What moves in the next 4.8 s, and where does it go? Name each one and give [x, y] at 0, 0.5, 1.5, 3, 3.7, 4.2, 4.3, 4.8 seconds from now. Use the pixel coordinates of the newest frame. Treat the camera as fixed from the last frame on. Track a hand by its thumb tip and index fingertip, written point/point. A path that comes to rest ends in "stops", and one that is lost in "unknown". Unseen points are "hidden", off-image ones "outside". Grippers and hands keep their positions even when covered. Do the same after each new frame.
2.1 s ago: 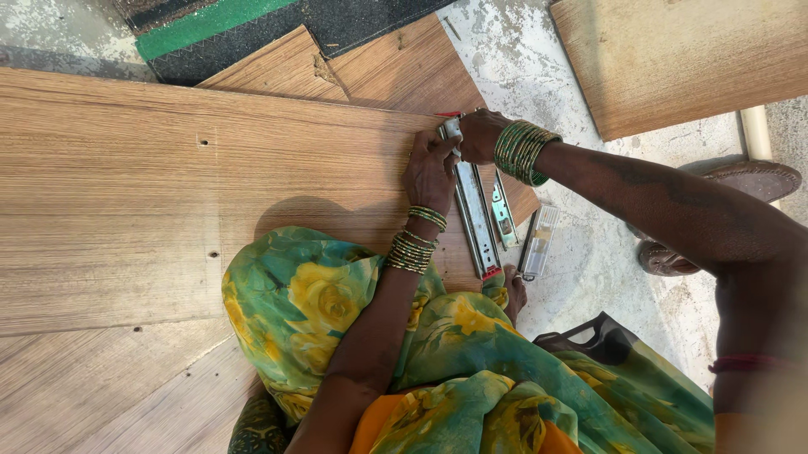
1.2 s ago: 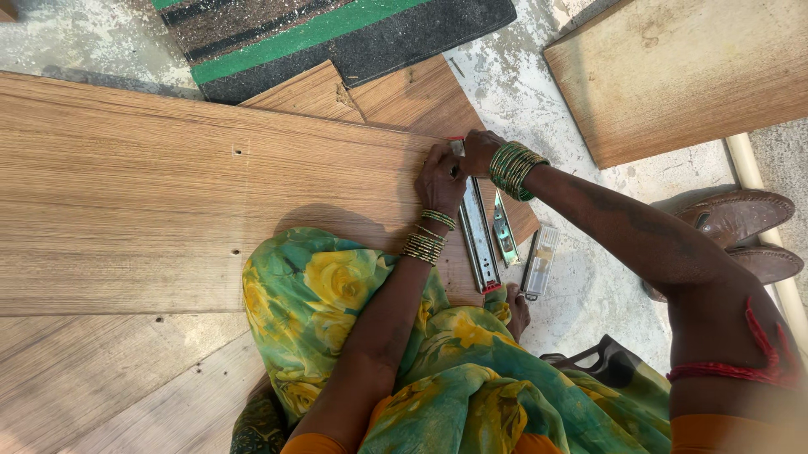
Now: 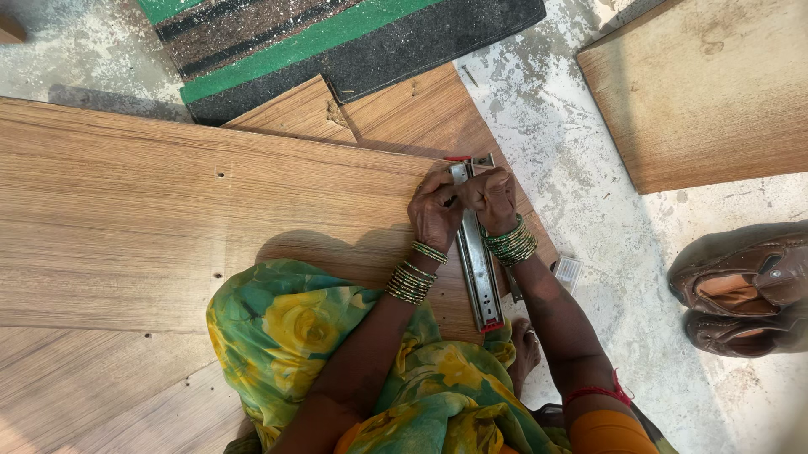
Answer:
metal drawer slide with red ends: [473, 245] [457, 252] [449, 243] [456, 241] [462, 251] [472, 247] [471, 253] [468, 245]
left hand: [463, 195]/[460, 190] [463, 197]/[463, 187] [460, 196]/[461, 186] [474, 182]/[477, 178] [490, 195]/[482, 158] [498, 196]/[488, 161] [497, 195]/[488, 161] [483, 186]/[481, 181]
right hand: [503, 176]/[489, 208] [520, 178]/[484, 203] [479, 188]/[488, 207] [498, 202]/[510, 188] [507, 204]/[512, 194] [499, 189]/[515, 179] [503, 182]/[515, 183] [483, 188]/[505, 190]

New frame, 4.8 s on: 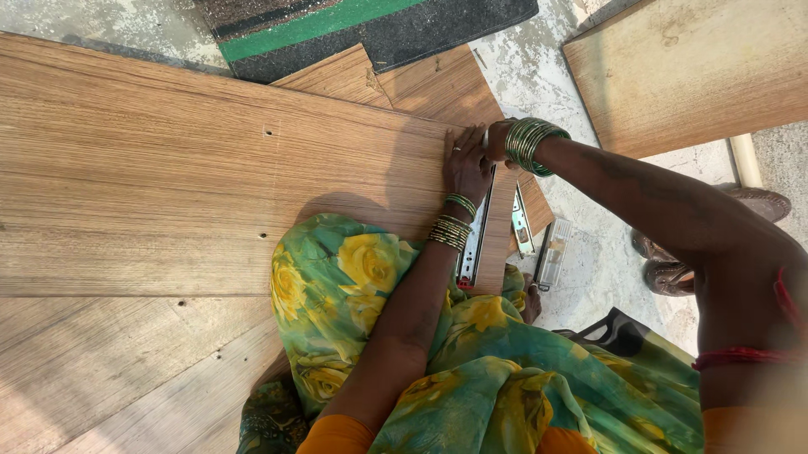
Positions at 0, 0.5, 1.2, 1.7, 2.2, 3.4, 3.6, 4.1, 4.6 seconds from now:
orange-handled screwdriver: hidden hidden hidden hidden [502, 146] [526, 148] [530, 148] hidden hidden
left hand: [490, 156]/[488, 152] [491, 155]/[486, 150] [490, 159]/[484, 136] [492, 155]/[488, 155] [481, 154]/[477, 136] [480, 160]/[487, 164] [487, 167]/[491, 164] [483, 165]/[496, 163] [490, 165]/[497, 159]
right hand: [487, 161]/[505, 162] [506, 164]/[520, 167] [490, 166]/[504, 160] [487, 166]/[511, 162] [511, 140]/[484, 158] [533, 138]/[509, 160] [534, 155]/[513, 169] [522, 139]/[503, 173] [544, 146]/[501, 165]

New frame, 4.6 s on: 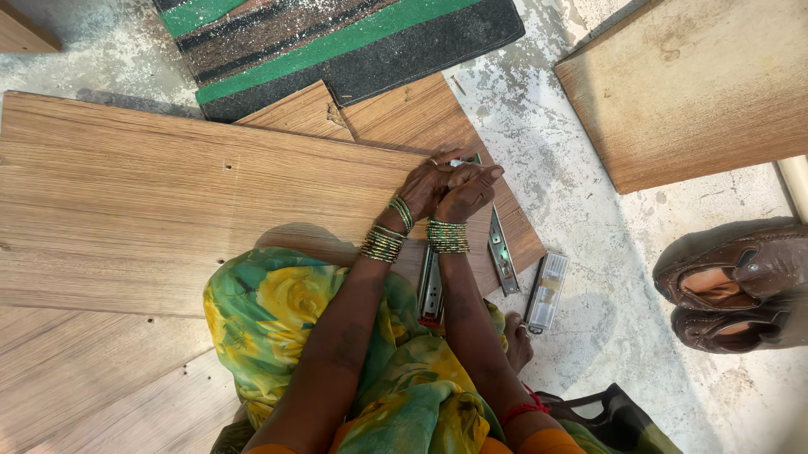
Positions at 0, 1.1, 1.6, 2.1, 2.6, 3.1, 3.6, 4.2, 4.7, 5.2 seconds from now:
orange-handled screwdriver: hidden hidden hidden [446, 189] hidden hidden hidden hidden [469, 191] hidden
left hand: [459, 192]/[466, 186] [444, 185]/[441, 186] [441, 188]/[446, 181] [449, 184]/[454, 178] [450, 186]/[462, 176] [454, 183]/[459, 173] [469, 185]/[464, 186] [456, 184]/[460, 181] [449, 183]/[457, 181] [465, 191]/[445, 143]
right hand: [502, 173]/[462, 193] [457, 192]/[455, 203] [485, 163]/[457, 196] [452, 183]/[449, 172] [473, 194]/[487, 196] [468, 192]/[479, 193] [458, 197]/[480, 195] [446, 187]/[477, 181] [481, 177]/[466, 204] [483, 155]/[472, 187]

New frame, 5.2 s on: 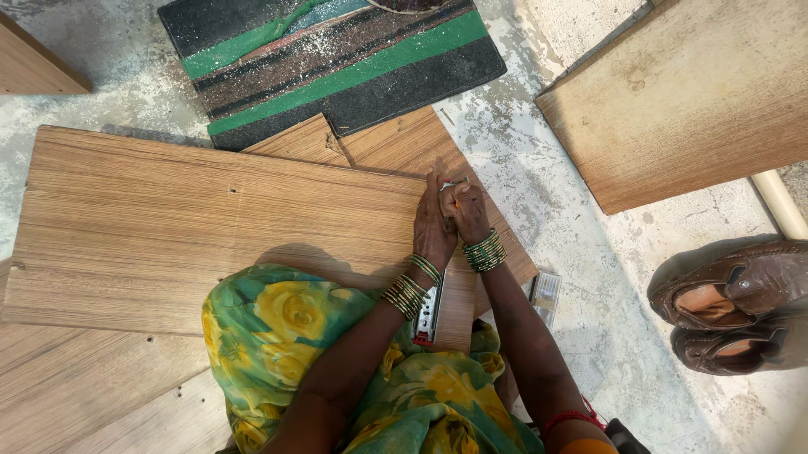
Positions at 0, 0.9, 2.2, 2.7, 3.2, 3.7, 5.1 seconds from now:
metal drawer slide with red ends: [436, 262] [435, 264] [443, 265] [436, 261] [454, 264] [454, 253] [446, 268]
left hand: [453, 218]/[430, 173] [475, 208]/[469, 198] [471, 195]/[475, 200] [461, 216]/[472, 169] [451, 215]/[464, 187] [445, 214]/[456, 192] [444, 225]/[441, 183]
right hand: [464, 181]/[457, 213] [426, 195]/[441, 214] [499, 175]/[474, 196] [479, 178]/[467, 207] [467, 178]/[467, 207] [470, 199]/[455, 203] [450, 193]/[451, 226]

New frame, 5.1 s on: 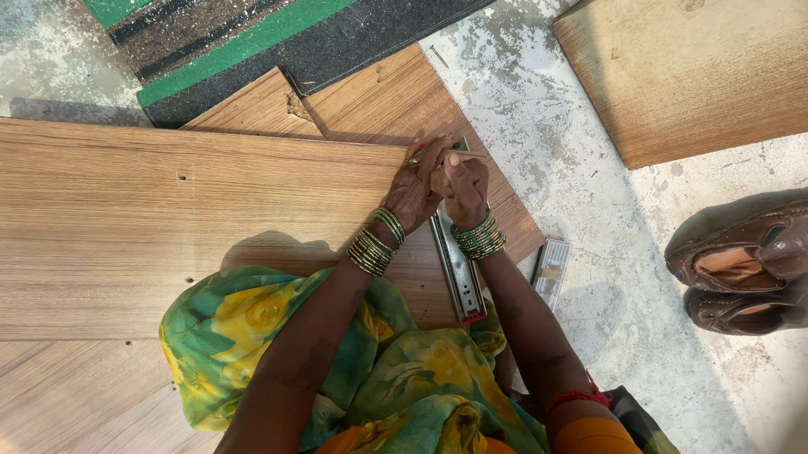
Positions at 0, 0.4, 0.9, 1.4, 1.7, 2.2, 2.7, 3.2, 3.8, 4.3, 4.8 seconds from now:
metal drawer slide with red ends: [448, 237] [450, 237] [449, 232] [453, 219] [466, 221] [448, 220] [458, 226] [451, 229] [451, 232] stops
orange-handled screwdriver: hidden hidden hidden [453, 165] hidden hidden hidden [456, 171] [489, 171] [470, 184] [481, 179]
left hand: [447, 185]/[445, 136] [450, 191]/[449, 135] [445, 183]/[454, 136] [455, 165]/[460, 136] [453, 158]/[458, 124] [456, 184]/[458, 149] [444, 179]/[453, 143] [447, 183]/[455, 146] [424, 185]/[420, 167] [423, 176]/[435, 142] [419, 167]/[438, 143]
right hand: [455, 158]/[455, 195] [446, 160]/[463, 191] [442, 171]/[456, 196] [477, 149]/[461, 137] [484, 157]/[453, 169] [480, 146]/[456, 180] [458, 145]/[455, 186] [448, 145]/[462, 175] [460, 171]/[474, 188] [451, 172]/[463, 199] [469, 182]/[489, 196]

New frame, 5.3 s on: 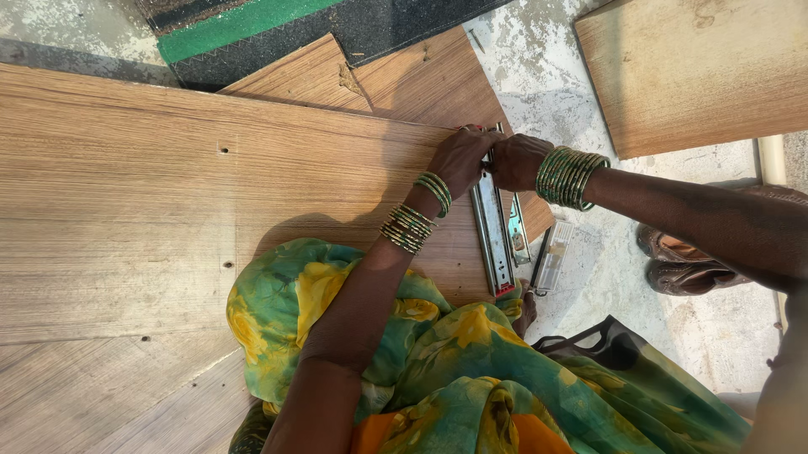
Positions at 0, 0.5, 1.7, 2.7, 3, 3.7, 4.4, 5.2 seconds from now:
metal drawer slide with red ends: [490, 214] [491, 208] [478, 208] [492, 214] [502, 210] [499, 205] [488, 198] [490, 203]
left hand: [484, 164]/[506, 135] [487, 155]/[498, 142] [495, 167]/[486, 162] [471, 161]/[488, 150] [465, 163]/[484, 148] [484, 167]/[489, 144] [477, 174]/[483, 163] [479, 163]/[500, 139]
right hand: [495, 173]/[506, 178] [501, 151]/[509, 134] [540, 134]/[509, 138] [535, 146]/[501, 173] [526, 148]/[497, 178] [514, 145]/[489, 156] [506, 150]/[498, 185] [487, 165]/[494, 153]

